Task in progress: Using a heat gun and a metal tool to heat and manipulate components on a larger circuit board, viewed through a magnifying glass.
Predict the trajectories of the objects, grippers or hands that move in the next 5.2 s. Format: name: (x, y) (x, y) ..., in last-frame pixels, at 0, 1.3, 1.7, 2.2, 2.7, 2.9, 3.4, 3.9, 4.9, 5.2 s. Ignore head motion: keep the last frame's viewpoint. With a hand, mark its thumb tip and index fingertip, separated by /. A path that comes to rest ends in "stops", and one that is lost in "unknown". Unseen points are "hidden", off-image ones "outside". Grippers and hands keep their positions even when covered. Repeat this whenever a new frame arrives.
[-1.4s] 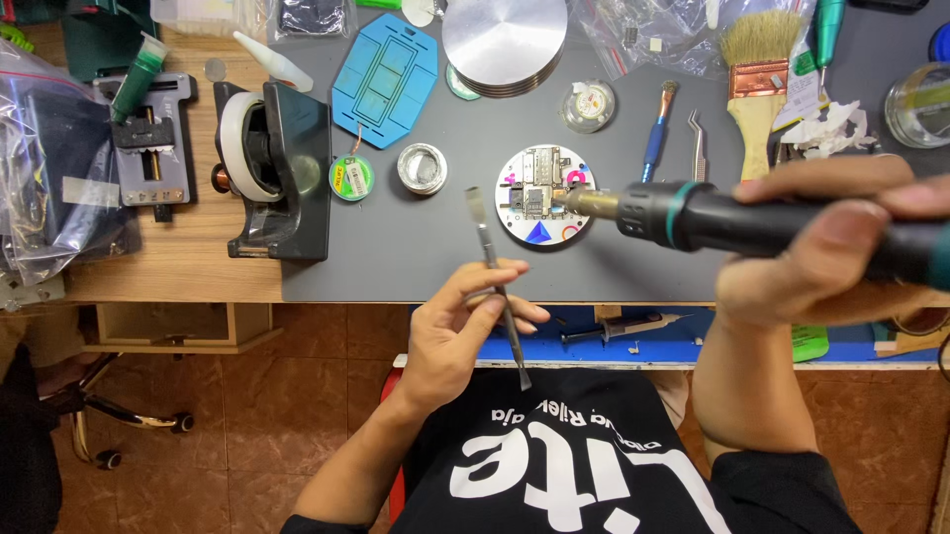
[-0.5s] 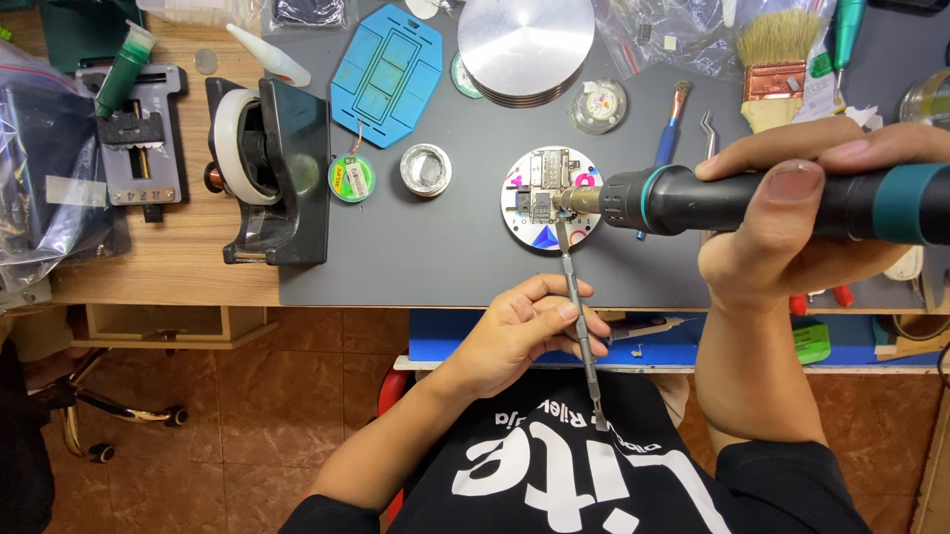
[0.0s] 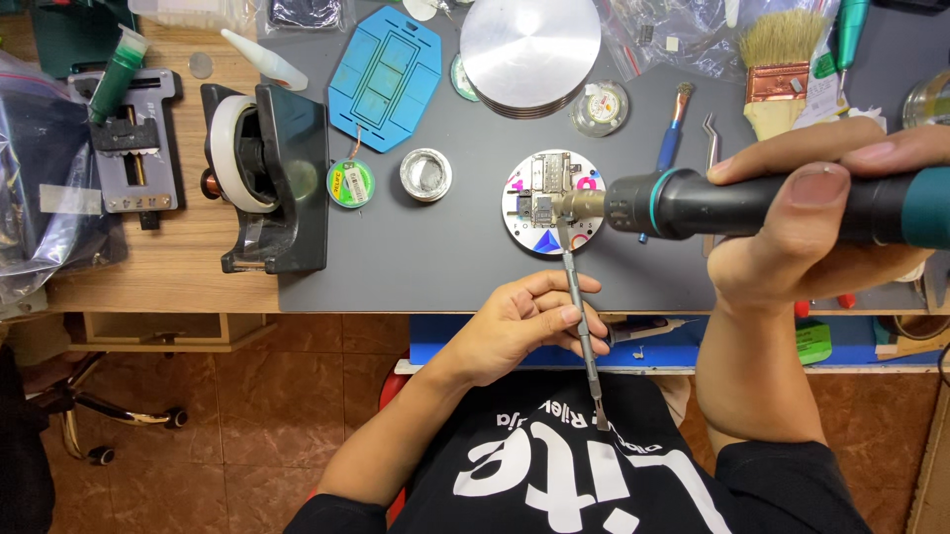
right hand: (816, 156)/(845, 163) (845, 180)/(878, 180) (843, 172)/(873, 182) (848, 179)/(862, 186) (832, 183)/(863, 189) (836, 184)/(872, 187) stops

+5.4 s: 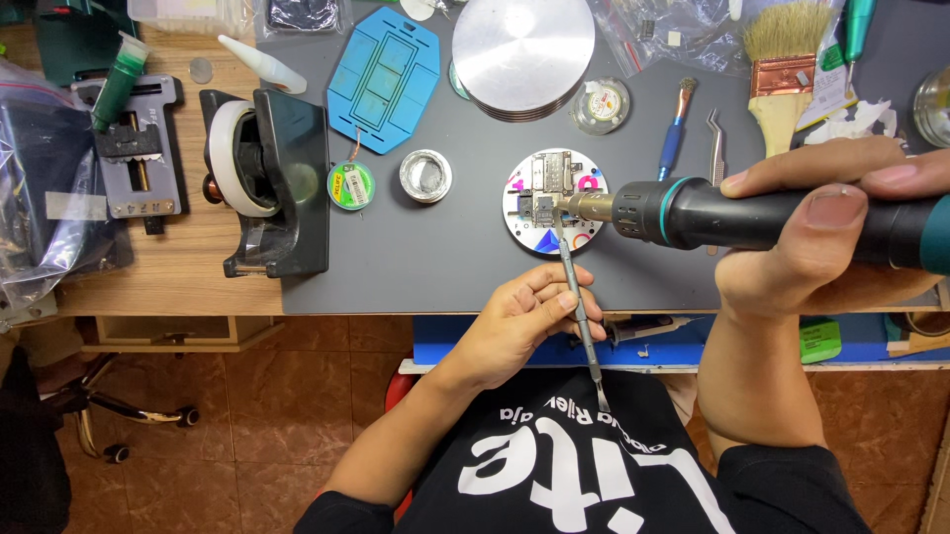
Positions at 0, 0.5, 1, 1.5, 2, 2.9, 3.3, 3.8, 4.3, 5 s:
black and teal heat gun: (763, 220) (757, 190) stops
right hand: (841, 177)/(857, 187) (831, 144)/(861, 138) (853, 142)/(874, 132) (857, 140)/(878, 126) (865, 141)/(879, 125) (869, 146)/(882, 129) stops

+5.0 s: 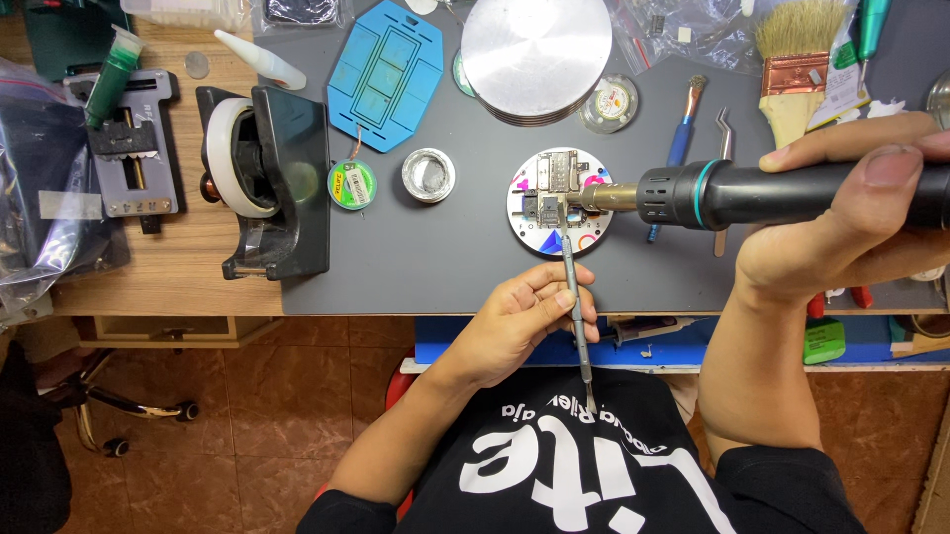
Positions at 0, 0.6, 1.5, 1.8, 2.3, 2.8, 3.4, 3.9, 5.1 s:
black and teal heat gun: (779, 194) (780, 196) (789, 198) (804, 193) (791, 195) (789, 197) (783, 206) (782, 212) (817, 245)
double-ended metal spatula tool: (576, 309) (578, 309) (581, 310) (592, 312) (593, 306) (594, 305) (589, 306) (580, 306) (470, 282)
left hand: (572, 295)/(592, 281) (573, 295)/(593, 279) (577, 301)/(594, 285) (586, 300)/(608, 281) (586, 290)/(603, 276) (586, 289)/(602, 275) (580, 289)/(599, 273) (574, 289)/(593, 274) (479, 291)/(484, 248)
right hand: (897, 151)/(908, 137) (902, 146)/(893, 145) (915, 147)/(852, 178) outside/(842, 191) (938, 160)/(814, 179) (939, 158)/(806, 182) (914, 162)/(827, 194) (920, 176)/(800, 195) outside/(867, 248)

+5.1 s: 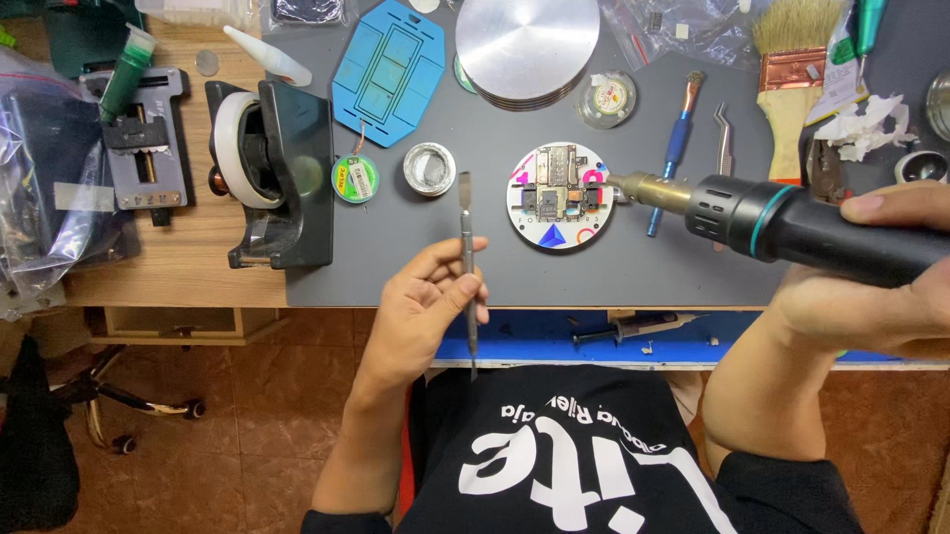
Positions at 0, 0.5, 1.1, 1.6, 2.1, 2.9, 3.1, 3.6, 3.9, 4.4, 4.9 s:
black and teal heat gun: (809, 234) (835, 254) (865, 277) (832, 278) (798, 275) (779, 273) stops
double-ended metal spatula tool: (469, 274) (525, 214) (495, 259) (392, 309) (458, 294) (467, 284) (469, 284) (476, 290) (477, 288) (488, 304) (491, 304)
round white holder with circuit board: (560, 196) (562, 200) (576, 215) (571, 209) stops
left hand: (478, 283)/(484, 242) (554, 273)/(527, 214) (505, 269)/(511, 248) (425, 313)/(441, 280) (499, 280)/(495, 272) (497, 271)/(491, 263) (498, 271)/(492, 261) (505, 277)/(497, 267) (506, 277)/(498, 269) (519, 284)/(507, 282) (520, 283)/(508, 282)

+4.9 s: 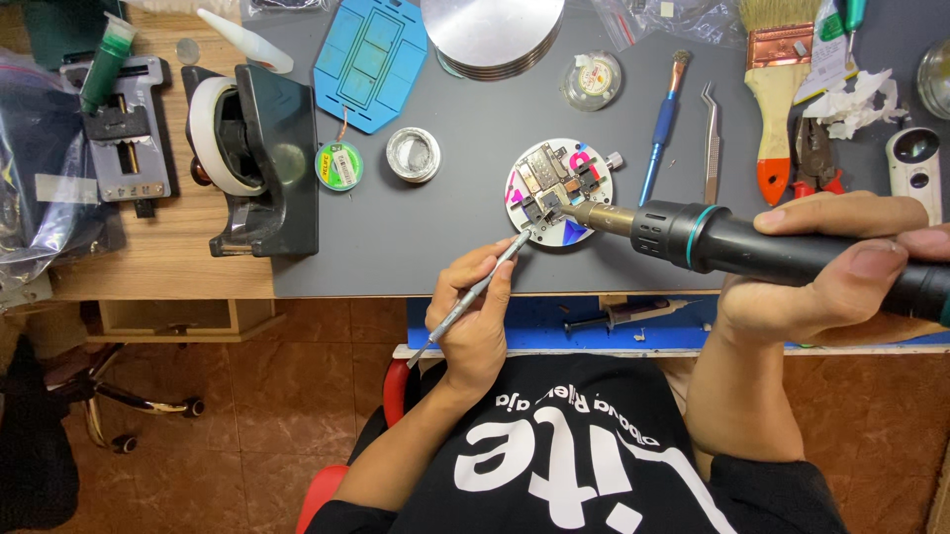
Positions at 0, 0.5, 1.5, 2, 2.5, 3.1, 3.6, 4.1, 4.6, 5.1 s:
left hand: (508, 268)/(495, 267) (507, 268)/(494, 265) (509, 267)/(496, 263) (510, 265)/(496, 261) (509, 263)/(496, 259) (498, 275)/(487, 266) (477, 287)/(474, 279) (482, 280)/(478, 273) stops
right hand: (885, 245)/(892, 231) (885, 245)/(897, 222) (889, 249)/(908, 213) (893, 249)/(903, 214) (883, 252)/(901, 227) (899, 258)/(905, 236) (902, 273)/(900, 249) (895, 265)/(902, 241) (893, 262)/(896, 244) (884, 263)/(893, 240)

